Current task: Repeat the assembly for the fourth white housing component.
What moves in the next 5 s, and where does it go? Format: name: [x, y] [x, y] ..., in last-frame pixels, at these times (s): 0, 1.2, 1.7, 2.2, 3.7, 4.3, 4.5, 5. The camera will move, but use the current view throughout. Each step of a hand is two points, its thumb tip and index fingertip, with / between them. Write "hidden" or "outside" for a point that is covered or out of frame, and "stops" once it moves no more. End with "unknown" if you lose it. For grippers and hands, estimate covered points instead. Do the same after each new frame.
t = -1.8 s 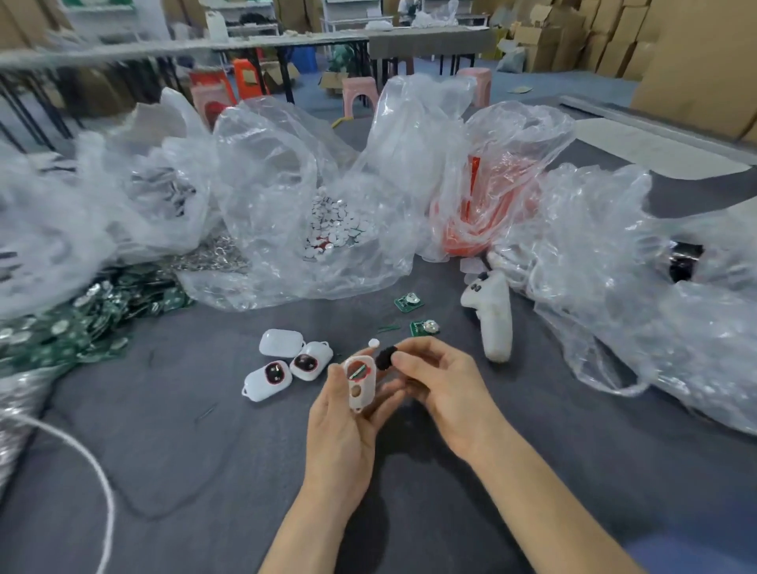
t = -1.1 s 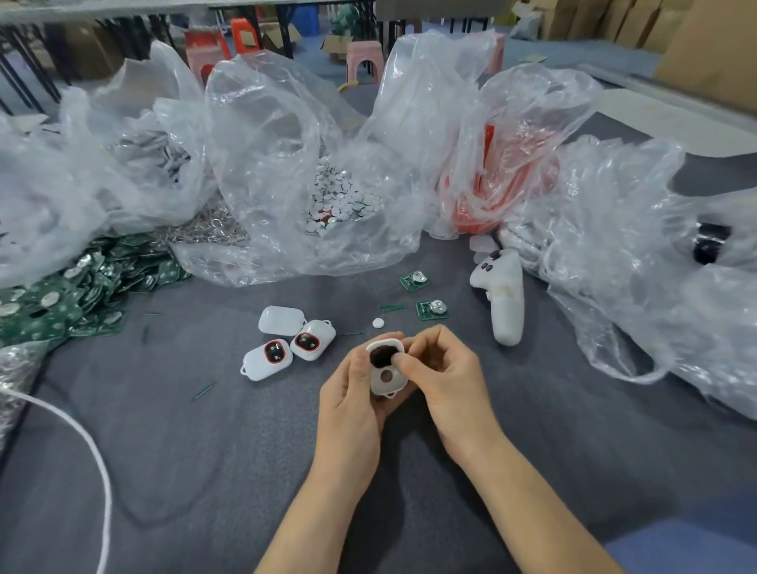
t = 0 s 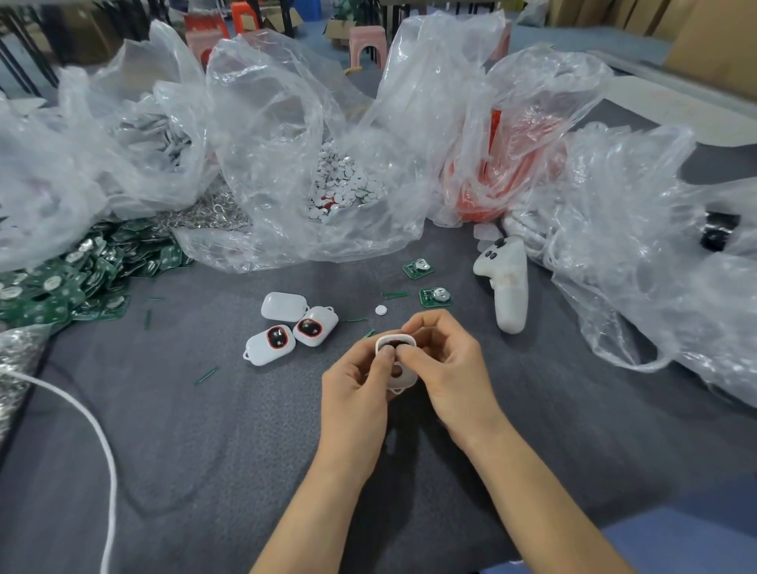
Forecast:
white housing shell with loop: [396, 361] [387, 359] [393, 339] [391, 343] [342, 341] [360, 341] stops
black oval lens insert: [395, 347] hidden hidden [398, 332] [352, 332] stops
left hand: [389, 348]/[412, 335] [383, 359]/[404, 332] [392, 367]/[395, 309] [410, 355]/[384, 306] [345, 324]/[366, 320] [348, 341]/[339, 323] [352, 342]/[358, 317] [351, 340]/[349, 312]
right hand: [391, 349]/[399, 336] [391, 348]/[394, 345] [407, 330]/[390, 327] [415, 325]/[417, 312] [350, 216]/[345, 221] [400, 312]/[400, 309] [391, 318]/[393, 318] [399, 314]/[397, 315]

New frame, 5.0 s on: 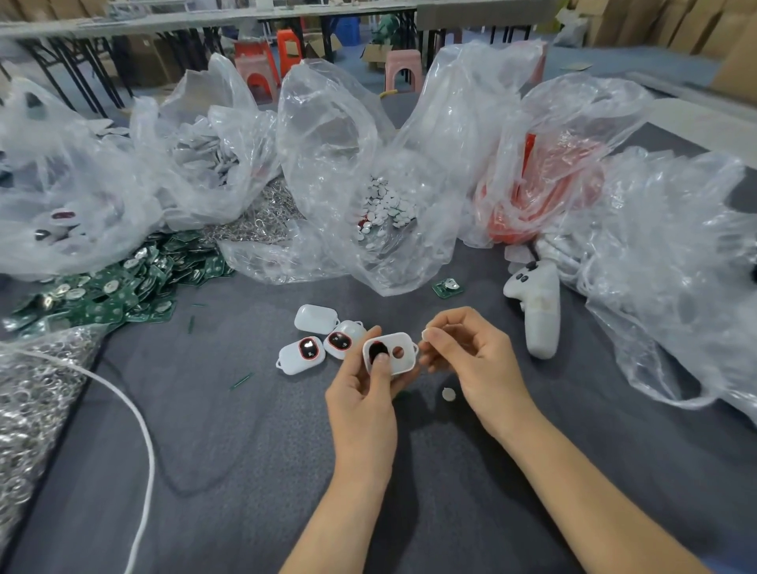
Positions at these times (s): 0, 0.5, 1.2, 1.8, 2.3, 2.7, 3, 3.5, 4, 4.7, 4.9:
white housing shell with loop: [390, 354] [393, 355] [404, 359] [425, 364] [427, 372] stops
black oval lens insert: [378, 352] [382, 352] [395, 354] [418, 368] [418, 378] stops
small white round button: [425, 335] [401, 353] hidden hidden hidden hidden hidden hidden hidden hidden hidden
translucent plastic insert: hidden hidden hidden hidden hidden hidden [444, 247] [406, 353] [410, 348] [432, 352] [428, 356]
left hand: [379, 354]/[379, 327] [385, 351]/[388, 323] [398, 355]/[401, 327] [439, 385]/[421, 349] [454, 371]/[420, 350] [420, 359]/[413, 347] [408, 360]/[402, 328] [394, 354]/[405, 356] [384, 357]/[390, 333] [449, 391]/[399, 327] [438, 387]/[393, 325]
right hand: [427, 332]/[426, 333] [404, 362]/[414, 360] [411, 356]/[420, 341] [434, 356]/[430, 346] [513, 232]/[514, 233] [520, 240]/[509, 236] [460, 248]/[459, 249] [421, 354]/[411, 338] [428, 344]/[424, 331] [450, 344]/[439, 330] [442, 348]/[431, 329]

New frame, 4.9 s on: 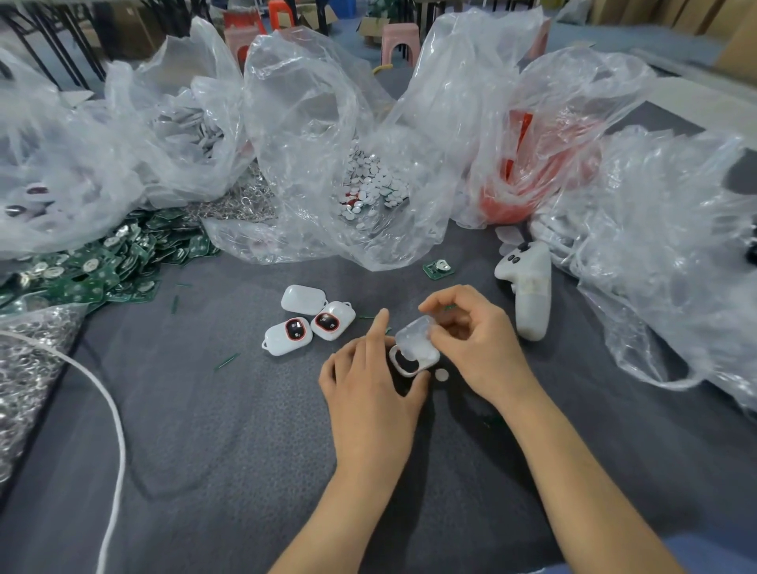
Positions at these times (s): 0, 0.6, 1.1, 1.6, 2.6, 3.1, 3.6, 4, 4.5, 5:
white housing shell with loop: [413, 357] [410, 357] [411, 360] [413, 359] [415, 358] [403, 358] [388, 359] [390, 374] stops
translucent plastic insert: [416, 337] [408, 354] [413, 357] [413, 356] [414, 358] [402, 357] [387, 360] [388, 374] stops
green circuit board with coin battery: hidden hidden hidden hidden hidden hidden hidden [162, 292] [392, 328] [406, 315]
left hand: [426, 369]/[381, 306] [423, 363]/[381, 305] [427, 369]/[408, 367] [428, 373]/[410, 368] [428, 370]/[412, 354] [420, 376]/[406, 327] [147, 304]/[150, 276] [169, 307]/[162, 284] [389, 314]/[389, 281] [353, 334]/[371, 305]
right hand: [431, 330]/[420, 310] [425, 346]/[404, 325] [422, 345]/[405, 322] [423, 339]/[410, 335] [424, 350]/[406, 318] [407, 341]/[398, 326] [375, 390]/[375, 347] [377, 378]/[380, 362] [397, 329]/[393, 306] [411, 324]/[405, 301]

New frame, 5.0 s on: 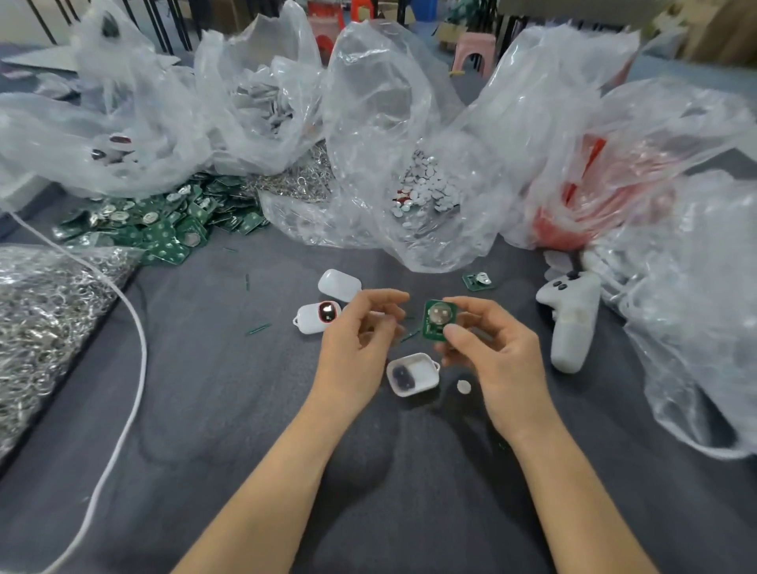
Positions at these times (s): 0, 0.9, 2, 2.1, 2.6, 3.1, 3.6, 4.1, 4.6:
white housing shell with loop: [413, 375] [440, 383] [427, 372] [427, 373] [426, 370] [424, 370] stops
translucent plastic insert: [410, 375] [441, 380] hidden hidden hidden hidden hidden hidden hidden
green circuit board with coin battery: [440, 320] [498, 334] [439, 354] [439, 354] [427, 366] [426, 367] [424, 368] stops
left hand: [382, 327]/[407, 302] [431, 407]/[416, 361] [434, 401]/[408, 370] [435, 401]/[408, 369] [436, 401]/[409, 368] [435, 399]/[406, 367] [436, 401]/[409, 362] [435, 400]/[414, 354] [431, 399]/[421, 369]
right hand: [443, 329]/[442, 305] [475, 334]/[474, 327] [451, 341]/[452, 336] [452, 342]/[452, 338] [437, 350]/[436, 352] [437, 351]/[437, 351] [434, 354]/[436, 353] stops

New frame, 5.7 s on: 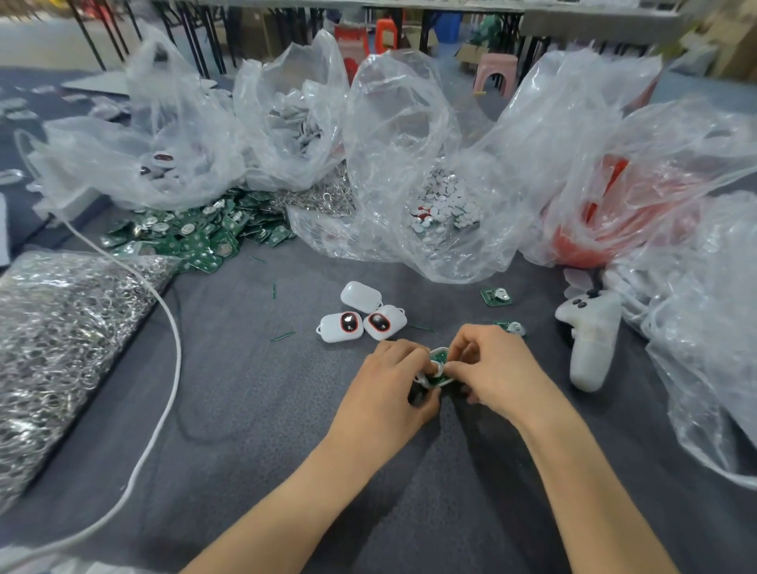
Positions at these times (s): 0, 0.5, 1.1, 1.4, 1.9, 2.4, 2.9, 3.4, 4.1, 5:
white housing shell with loop: [436, 370] [416, 351] stops
green circuit board with coin battery: [436, 367] [418, 347] stops
white back cover: hidden hidden hidden hidden hidden hidden [406, 325] [403, 347] [426, 319] [412, 324]
left hand: [430, 393]/[427, 376] [374, 297]/[383, 275] [292, 204]/[300, 200] [301, 138]/[323, 129] [276, 156]/[275, 151] [252, 124]/[254, 135] [398, 303]/[421, 306] [394, 330]/[422, 329] [417, 324]/[423, 313] [391, 324]/[399, 291]
right hand: [443, 365]/[450, 364] [437, 330]/[433, 329] [440, 322]/[435, 311] [442, 324]/[437, 312] [446, 323]/[439, 312] [449, 320]/[442, 312] [447, 322]/[440, 322] [411, 342]/[408, 339] [441, 319]/[433, 313] [423, 340]/[424, 320]

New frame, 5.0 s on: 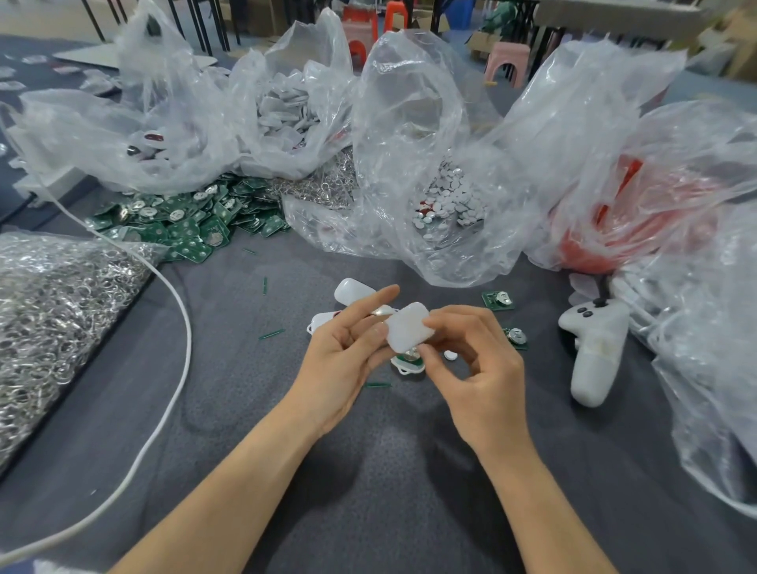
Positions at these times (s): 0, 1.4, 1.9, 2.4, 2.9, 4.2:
white housing shell with loop: [409, 362] [421, 359] [424, 364] [426, 366] [429, 369] [420, 352]
white back cover: [409, 328] [475, 375] [428, 362] [427, 363] [429, 365] [422, 340]
left hand: [388, 327]/[398, 291] [418, 378]/[420, 306] [424, 382]/[424, 303] [423, 380]/[423, 306] [416, 366]/[424, 339] [411, 339]/[416, 330]
right hand: [421, 345]/[423, 324] [474, 396]/[464, 356] [423, 379]/[423, 345] [422, 380]/[421, 347] [422, 381]/[430, 353] [421, 348]/[415, 326]

